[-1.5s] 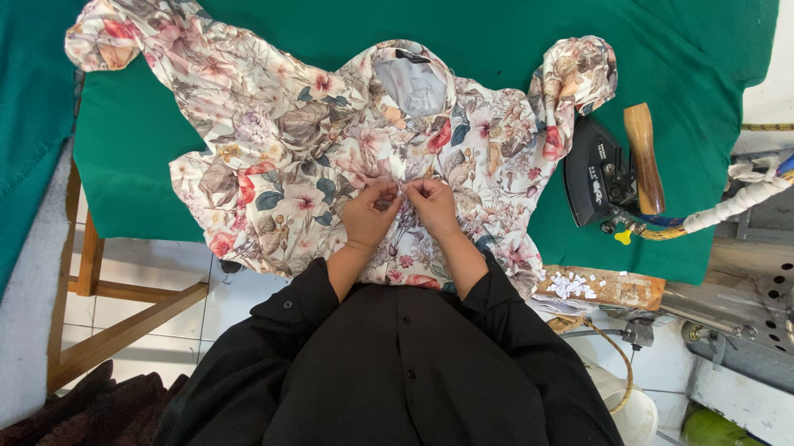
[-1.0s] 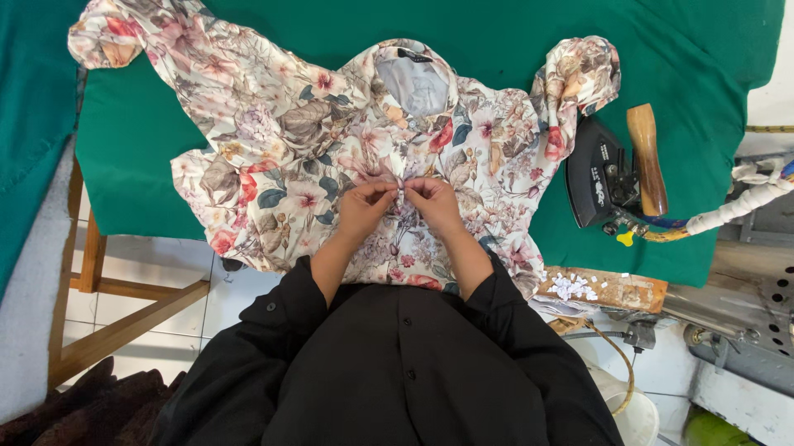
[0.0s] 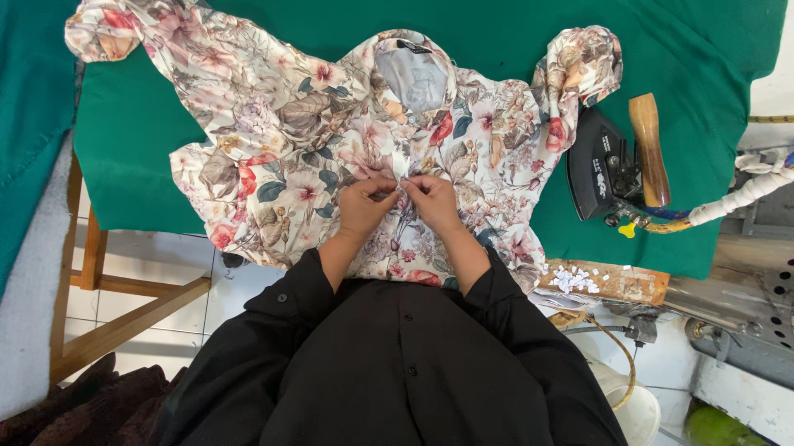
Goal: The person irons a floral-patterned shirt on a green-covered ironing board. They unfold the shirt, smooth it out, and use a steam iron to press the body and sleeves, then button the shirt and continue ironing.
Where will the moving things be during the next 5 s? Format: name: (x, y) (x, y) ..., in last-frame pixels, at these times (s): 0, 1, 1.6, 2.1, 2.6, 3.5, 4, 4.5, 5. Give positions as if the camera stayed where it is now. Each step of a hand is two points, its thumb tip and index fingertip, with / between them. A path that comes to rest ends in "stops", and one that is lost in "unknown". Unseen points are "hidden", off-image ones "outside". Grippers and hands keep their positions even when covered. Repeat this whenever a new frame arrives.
floral-patterned shirt: (368, 175) (366, 170) (368, 166) (367, 167) (368, 168) (368, 169) (366, 164) (291, 173) (271, 171)
left hand: (400, 191)/(396, 179) (398, 144)/(394, 136) (398, 159)/(396, 154) (399, 155)/(395, 154) (400, 154)/(397, 154) (409, 160)/(406, 155) (397, 152)/(393, 154) (117, 117)/(115, 112) (384, 154)/(355, 116)
right hand: (397, 175)/(396, 179) (426, 146)/(428, 140) (402, 162)/(406, 155) (402, 148)/(403, 151) (399, 151)/(400, 154) (405, 144)/(408, 142) (418, 153)/(427, 136) (432, 253)/(428, 235) (475, 186)/(487, 177)

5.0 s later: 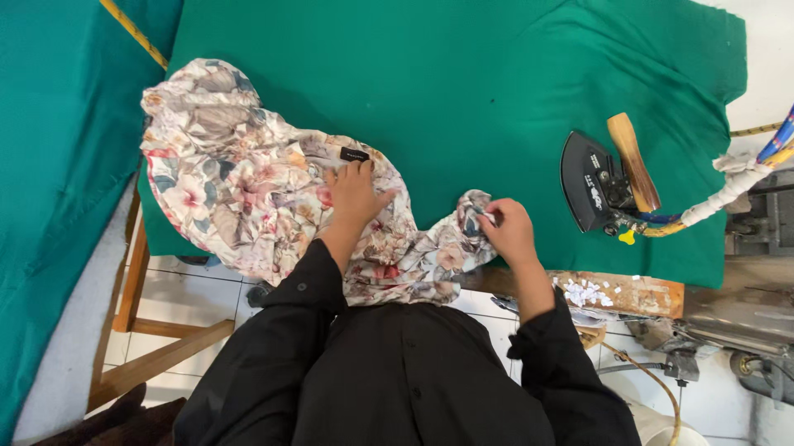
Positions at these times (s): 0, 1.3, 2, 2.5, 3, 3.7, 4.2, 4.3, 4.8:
floral-patterned shirt: (298, 204) (289, 203) (162, 214) (250, 153) (267, 154) (233, 157) (230, 158) (230, 154) (221, 155)
left hand: (395, 187)/(370, 155) (372, 212)/(366, 200) unknown
right hand: (479, 210)/(489, 201) (494, 216)/(503, 210) (563, 301)/(576, 243) (532, 217)/(525, 213) (530, 218)/(520, 216) (533, 207)/(528, 199) (493, 191)/(510, 170) (498, 179)/(516, 157) (486, 208)/(498, 195)

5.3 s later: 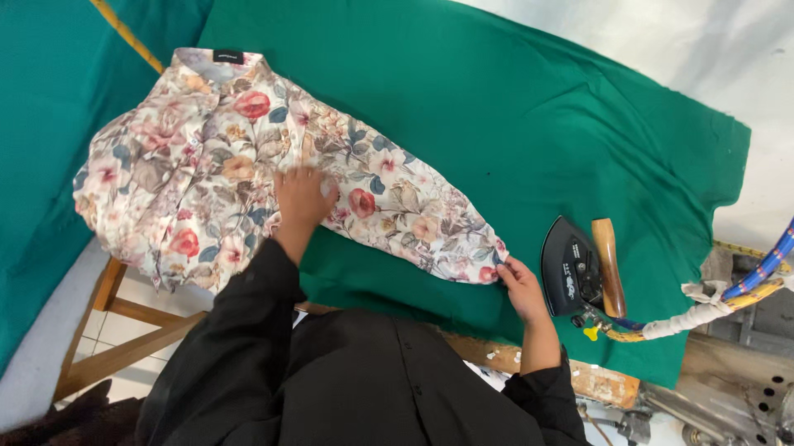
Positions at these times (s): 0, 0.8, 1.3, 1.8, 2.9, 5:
black steam iron with wooden handle: (579, 270) (579, 270) (577, 244) (333, 200) (451, 279) (580, 239)
left hand: (343, 187)/(329, 169) (347, 180)/(336, 145) (249, 252)/(241, 239) (256, 190)/(230, 154) (309, 183)/(288, 147) (378, 245)/(386, 236)
right hand: (496, 259)/(492, 245) (518, 261)/(534, 240) (580, 230)/(588, 238) (359, 191)/(369, 186) (486, 278)/(492, 270) (421, 248)/(431, 214)

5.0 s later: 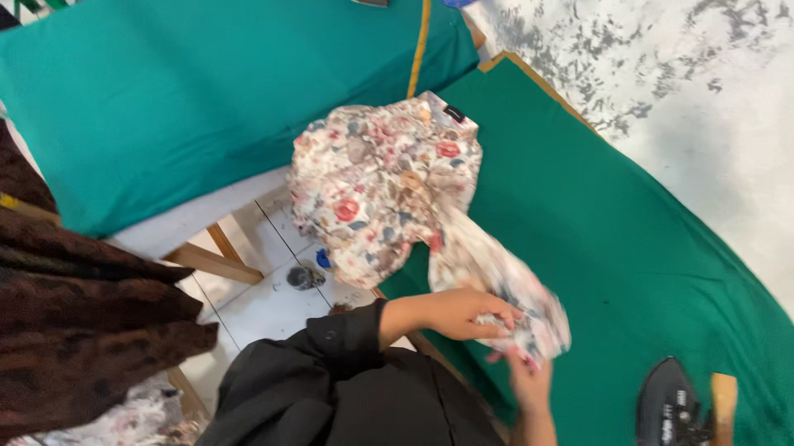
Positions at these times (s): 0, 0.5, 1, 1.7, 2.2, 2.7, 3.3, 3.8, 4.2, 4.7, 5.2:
floral-patterned shirt: (403, 198) (404, 195) (422, 204) (466, 307) (443, 319) (565, 189) (501, 246) (483, 247) (478, 247) (484, 253) (477, 260)
left hand: (498, 322)/(507, 319) (334, 155)/(328, 155) (359, 190)/(354, 177) (449, 292)/(452, 288) (479, 233)/(488, 235) unknown

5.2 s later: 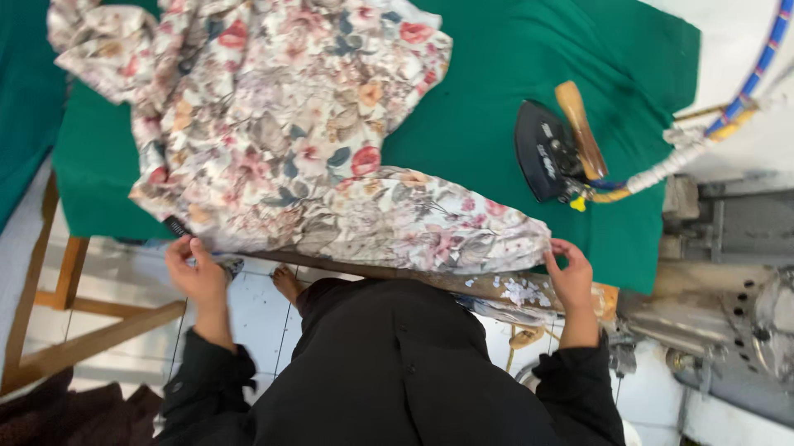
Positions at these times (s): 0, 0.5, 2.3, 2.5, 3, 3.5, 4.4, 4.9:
floral-patterned shirt: (285, 130) (307, 128) (265, 1) (235, 75) (249, 115) (244, 119) (236, 106) (217, 114)
left hand: (193, 232)/(191, 233) (210, 230)/(208, 226) outside (88, 79)/(92, 100) (164, 155)/(171, 183) (166, 162)/(165, 178) (354, 130)/(334, 122) (354, 141)/(342, 127)
right hand: (543, 247)/(552, 235) (526, 241)/(537, 245) (739, 102)/(698, 127) (555, 202)/(546, 207) (495, 175)/(494, 173) (495, 182)/(496, 184) (501, 226)/(495, 220) (505, 229)/(505, 222)

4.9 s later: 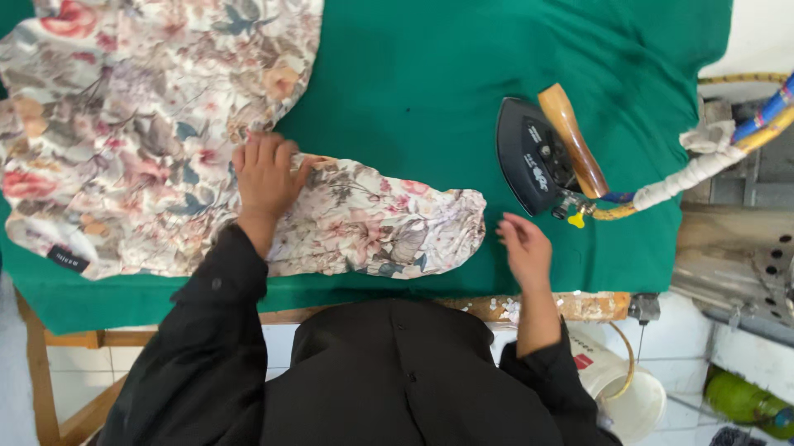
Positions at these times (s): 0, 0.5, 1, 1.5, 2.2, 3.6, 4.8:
floral-patterned shirt: (167, 142) (183, 146) (184, 138) (186, 128) (186, 128) (224, 91) (188, 125)
black steam iron with wooden handle: (543, 154) (543, 154) (543, 154) (543, 154) (544, 140) (212, 215) (462, 111)
left hand: (313, 161)/(296, 149) (348, 218)/(329, 186) (355, 227)/(332, 166) (413, 117)/(408, 95) (273, 314)/(270, 304) (117, 233)/(137, 223) (113, 230)/(124, 235)
right hand: (502, 222)/(502, 213) (473, 227)/(484, 228) (483, 228)/(490, 223) (570, 257)/(588, 247) (562, 122)/(606, 85) (232, 201)/(219, 181) (491, 82)/(497, 66)

